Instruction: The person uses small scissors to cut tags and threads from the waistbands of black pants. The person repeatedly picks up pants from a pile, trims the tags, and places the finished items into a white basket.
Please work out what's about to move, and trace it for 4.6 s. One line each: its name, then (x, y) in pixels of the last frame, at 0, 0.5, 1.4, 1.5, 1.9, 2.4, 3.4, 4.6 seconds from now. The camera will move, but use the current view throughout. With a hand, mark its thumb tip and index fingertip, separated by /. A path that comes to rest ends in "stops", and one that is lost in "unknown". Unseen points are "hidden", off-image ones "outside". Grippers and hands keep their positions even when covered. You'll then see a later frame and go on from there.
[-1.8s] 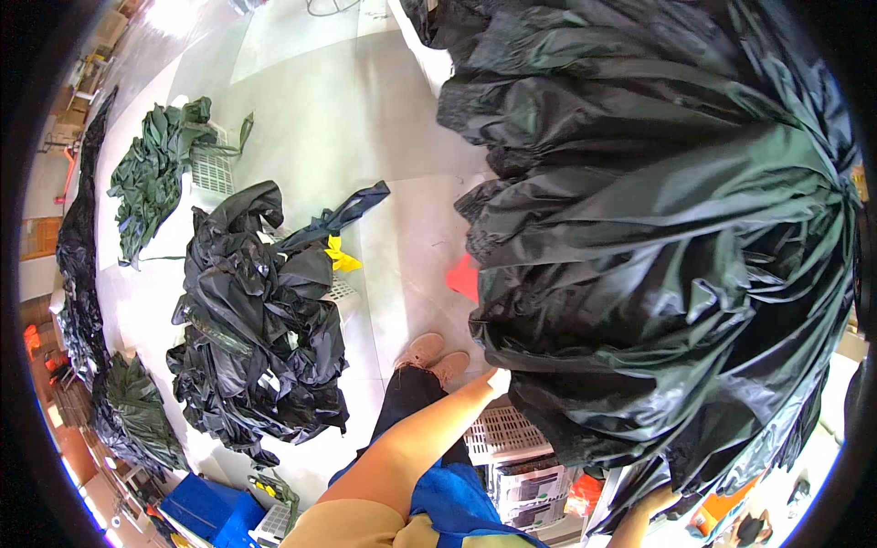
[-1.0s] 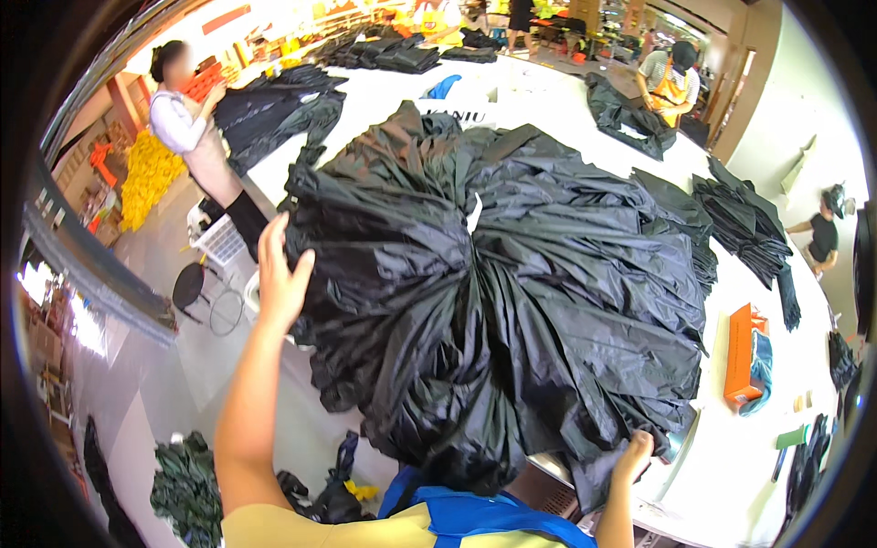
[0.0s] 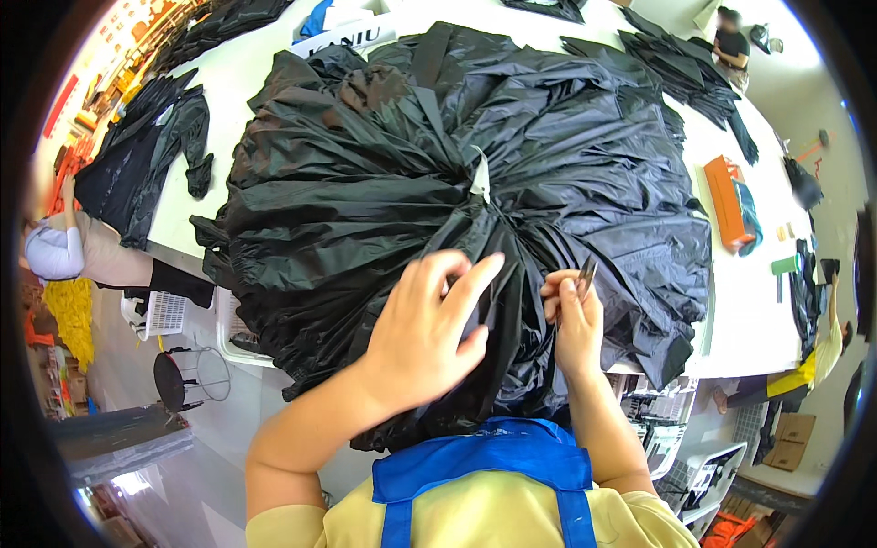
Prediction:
small thread scissors: (585, 278) (518, 299) (540, 283) (533, 292) (492, 342) (537, 284) (515, 303) (509, 311)
left hand: (479, 337)/(499, 273) (472, 308)/(482, 274) (495, 315)/(501, 286) (495, 314)/(502, 286) (477, 340)/(462, 304) (490, 319)/(482, 283) (488, 320)/(488, 283) (491, 332)/(486, 292)
right hand: (566, 278)/(550, 277) (500, 313)/(521, 290) (510, 300)/(515, 299) (510, 302)/(515, 297) (503, 353)/(516, 346) (534, 302)/(528, 286) (519, 321)/(519, 289) (518, 323)/(519, 295)

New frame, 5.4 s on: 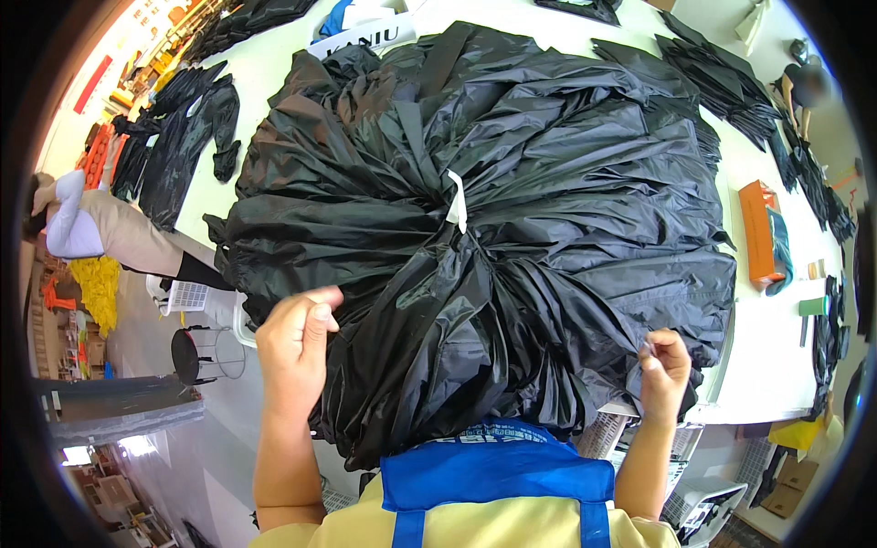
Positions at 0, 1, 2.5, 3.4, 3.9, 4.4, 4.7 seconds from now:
bundle of black garments: (473, 247) (489, 248) (357, 220) (352, 221) (386, 223) (364, 241) (387, 240)
small thread scissors: (650, 351) (630, 383) (492, 252) (502, 276) (498, 253) (270, 260) (73, 304)
left hand: (333, 308)/(335, 310) (399, 132)/(390, 124) (300, 224)/(289, 214) (292, 237)/(296, 229) (309, 270)/(310, 262) (337, 383)/(349, 370) (373, 364)/(385, 344)
right hand: (646, 361)/(649, 341) (618, 379)/(614, 370) (512, 230)/(509, 208) (519, 260)/(510, 251) (500, 250)/(496, 243) (302, 259)/(302, 255) (128, 294)/(135, 289)

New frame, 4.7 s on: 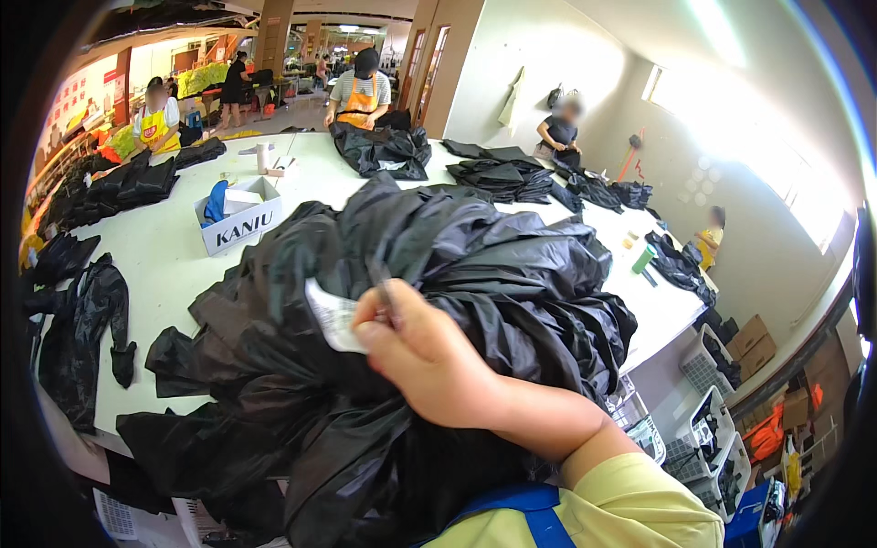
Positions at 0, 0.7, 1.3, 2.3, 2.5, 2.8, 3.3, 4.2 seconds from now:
bundle of black garments: (384, 349) (342, 335) (372, 339) (501, 294) stops
small thread scissors: (385, 295) (537, 307) (562, 308) (568, 298) stops
stack of black fabric pouches: (453, 204) (453, 204) (453, 204) (453, 204) (453, 204) (469, 249) (489, 249) (526, 286)
left hand: (394, 472)/(387, 458) (239, 357)/(223, 343) (373, 399)/(355, 385) (478, 229)/(476, 204) (466, 223)/(462, 198) (442, 214)/(438, 205) (471, 221)/(456, 224) (504, 292)/(482, 270)
right hand: (362, 329)/(361, 328) (306, 299)/(309, 293) (558, 318)/(560, 315) (532, 254)/(536, 242) (511, 218)/(517, 211) (486, 219)/(493, 213) (513, 245)/(517, 234) (574, 282)/(576, 274)

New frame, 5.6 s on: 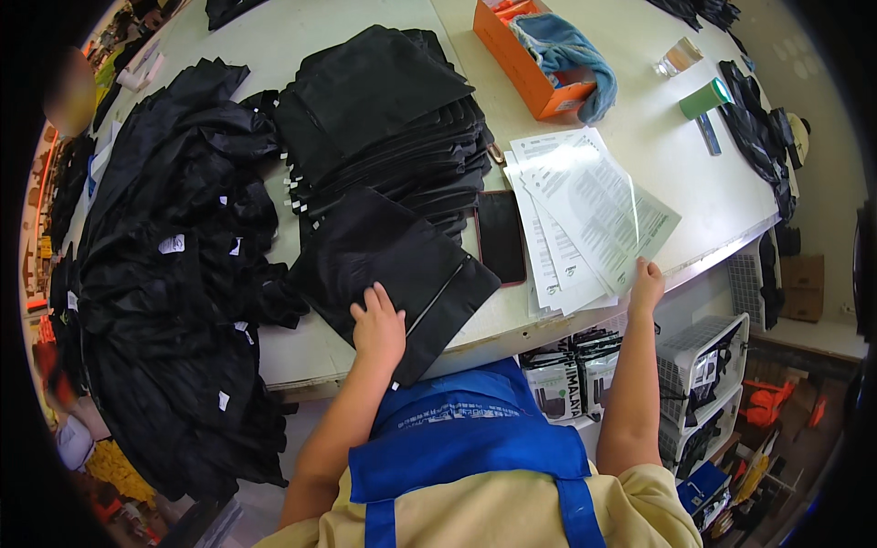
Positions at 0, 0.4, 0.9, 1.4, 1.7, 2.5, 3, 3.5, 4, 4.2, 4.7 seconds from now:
black fabric pouch: (391, 281) (388, 276) (427, 306) (417, 309) (405, 327) (414, 392) (414, 392) (414, 392) (414, 392) (414, 392) hidden
black fabric pouch: (377, 93) (377, 93) (377, 93) (377, 93) (377, 93) (375, 88) (420, 216) (381, 276) (372, 262) (382, 263) (395, 303)
glossy printed sheet: (600, 212) (604, 215) (621, 221) (552, 332) (518, 309) (472, 347) (472, 347) (472, 347) (472, 347) (472, 347) hidden
glossy printed sheet: hidden hidden hidden (597, 214) (597, 214) (592, 217) (575, 230) (593, 233) (523, 294) (529, 293) (548, 309)
left hand: (403, 316)/(376, 285) (402, 325)/(394, 313) (426, 349)/(433, 344) (424, 325)/(418, 294) (450, 329)/(441, 306) (365, 143)/(360, 143) (452, 298)/(444, 261) (385, 312)/(382, 306) (407, 295)/(394, 300) (431, 311)/(419, 314) (451, 340)/(440, 343)
right hand: (638, 261)/(637, 270) (649, 259)/(645, 266) (663, 259)/(655, 267) (622, 319)/(623, 325) (569, 309)/(575, 320) (632, 264)/(643, 268) (633, 259)/(639, 259) (660, 282)/(654, 276) (608, 307)/(603, 303) (606, 311)/(603, 305) (620, 317)/(618, 313)

